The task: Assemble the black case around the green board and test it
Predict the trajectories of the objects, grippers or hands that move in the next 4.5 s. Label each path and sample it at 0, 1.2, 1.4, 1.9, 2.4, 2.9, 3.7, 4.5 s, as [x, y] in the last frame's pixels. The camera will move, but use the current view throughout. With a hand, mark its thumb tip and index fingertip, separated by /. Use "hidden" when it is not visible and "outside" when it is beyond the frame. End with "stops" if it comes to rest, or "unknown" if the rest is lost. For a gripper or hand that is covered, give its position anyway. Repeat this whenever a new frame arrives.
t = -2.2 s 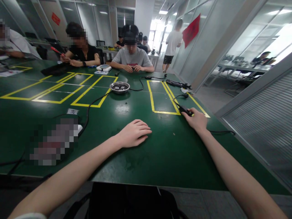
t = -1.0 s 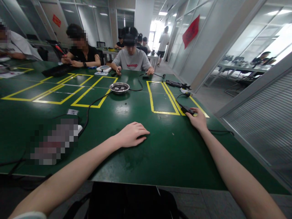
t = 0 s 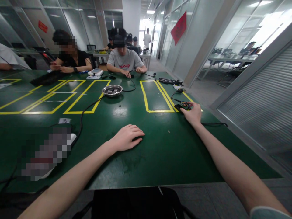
green circuit board with power cord: [185, 106] [145, 141] [144, 144] [144, 141] [142, 138] [140, 138] [139, 136] [139, 135]
black case top half: [188, 104] [141, 127] [142, 129] [144, 133] [144, 126] [141, 125] stops
black case bottom half: [180, 108] [145, 146] [146, 149] [144, 150] [144, 153] [143, 144] stops
left hand: [142, 139]/[145, 137] [145, 143]/[144, 137] [146, 151]/[142, 141] [144, 150]/[146, 132] [144, 155]/[148, 130] [143, 144]/[141, 135] [138, 140]/[143, 131] [135, 140]/[138, 134]
right hand: [182, 108]/[186, 104] [152, 141]/[140, 138] [152, 145]/[139, 143] [151, 140]/[143, 134] [150, 140]/[149, 140] [144, 138]/[145, 139] [145, 136]/[146, 137] [144, 135]/[146, 135]

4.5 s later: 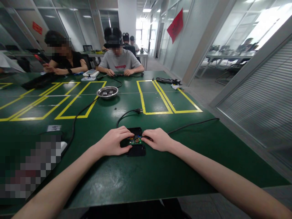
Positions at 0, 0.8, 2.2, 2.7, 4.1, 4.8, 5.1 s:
green circuit board with power cord: [135, 140] [135, 144] [136, 146] stops
black case top half: [135, 131] [135, 131] [135, 131] [135, 131] [136, 137] stops
left hand: [131, 145]/[135, 139] [124, 145]/[122, 146] [130, 147]/[126, 147] [130, 146]/[124, 145] [129, 140]/[123, 140] [128, 141]/[124, 140] [128, 143]/[124, 140]

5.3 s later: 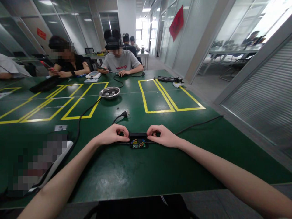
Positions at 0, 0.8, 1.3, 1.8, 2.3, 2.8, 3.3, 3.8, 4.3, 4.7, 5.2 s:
black case top half: [138, 136] [138, 136] [138, 136] [138, 139] [139, 141] [140, 142] [146, 143] [147, 140] [143, 141] [141, 139] [146, 139]
black case bottom half: [139, 147] [139, 147] [139, 147] [139, 147] [139, 147] [140, 147] [145, 147] [146, 146] [143, 145] [141, 142] [146, 143]
left hand: [131, 141]/[126, 140] [130, 140]/[127, 139] [130, 141]/[128, 140] [130, 141]/[128, 140] [130, 141]/[129, 139] [135, 142]/[132, 140] [150, 149]/[143, 142] [149, 149]/[144, 139] [148, 147]/[137, 142] [147, 147]/[133, 141] [142, 143]/[146, 133]
right hand: [147, 138]/[148, 138] [147, 137]/[147, 138] [147, 137]/[147, 138] [148, 139]/[147, 140] [148, 139]/[148, 140] [146, 140]/[145, 139] [143, 140]/[145, 141] [143, 143]/[147, 143] [142, 146]/[146, 142] [143, 144]/[147, 139] [144, 137]/[150, 140]

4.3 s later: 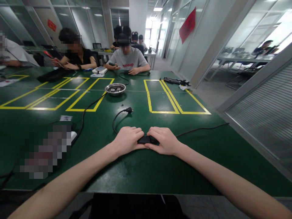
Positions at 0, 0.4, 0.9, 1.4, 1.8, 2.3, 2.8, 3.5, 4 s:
black case top half: [146, 139] [144, 136] [148, 137] [147, 137] [144, 134] [148, 138] [151, 132] [187, 107] [189, 109]
black case bottom half: [146, 142] [144, 140] [148, 142] [147, 141] [144, 138] [148, 141] [150, 135] [187, 109] [188, 111]
left hand: [150, 145]/[138, 139] [149, 146]/[135, 138] [144, 141]/[148, 131] [139, 142]/[142, 136] [144, 139]/[142, 133] [148, 144]/[139, 139] [147, 139]/[149, 128] [144, 139]/[147, 128] [144, 138]/[145, 131]
right hand: [144, 144]/[148, 140] [145, 142]/[149, 138] [146, 135]/[152, 139] [147, 136]/[149, 136] [146, 140]/[144, 134] [147, 144]/[148, 138] [150, 135]/[154, 134] [185, 109]/[190, 109] [188, 111]/[190, 110]

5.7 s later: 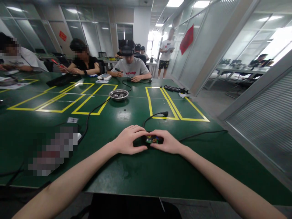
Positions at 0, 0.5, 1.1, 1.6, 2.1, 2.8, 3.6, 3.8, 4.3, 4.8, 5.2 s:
green circuit board with power cord: [152, 140] [147, 143] [145, 143] [144, 141] [146, 142] [144, 139] [143, 138] [143, 139] [142, 138] [142, 138] [142, 145]
black case bottom half: [147, 145] [145, 156] [142, 154] [143, 153] [144, 156] [142, 149] stops
left hand: [147, 148]/[147, 138] [145, 158]/[149, 136] [140, 155]/[143, 138] [142, 158]/[145, 137] [142, 161]/[145, 138] [143, 144]/[142, 136] [143, 144]/[143, 136] [144, 143]/[144, 134] [131, 141]/[130, 140] [132, 141]/[129, 140] [132, 147]/[129, 145]
right hand: [152, 144]/[148, 137] [147, 147]/[144, 141] [147, 148]/[144, 142] [146, 145]/[145, 140] [147, 141]/[147, 141] [147, 142]/[144, 139] [148, 144]/[143, 138] [148, 145]/[143, 138] [148, 145]/[142, 137] [150, 138]/[153, 142] [149, 144]/[154, 148]

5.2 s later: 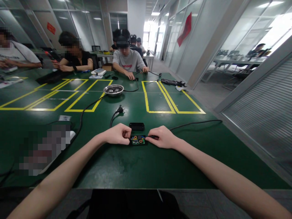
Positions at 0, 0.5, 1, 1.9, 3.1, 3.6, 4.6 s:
green circuit board with power cord: [138, 140] [139, 137] [139, 137] [138, 134] stops
black case bottom half: [139, 144] [139, 140] [139, 140] [138, 137] stops
left hand: [128, 143]/[125, 141] [128, 137]/[126, 139] [128, 137]/[126, 138] [128, 133]/[127, 135] [131, 128]/[129, 130] [133, 131]/[132, 125] [129, 132]/[131, 128]
right hand: [145, 139]/[151, 142] [146, 134]/[149, 138] [146, 134]/[149, 139] [146, 131]/[148, 136] [146, 129]/[144, 128] [146, 130]/[145, 125] [146, 130]/[142, 128]

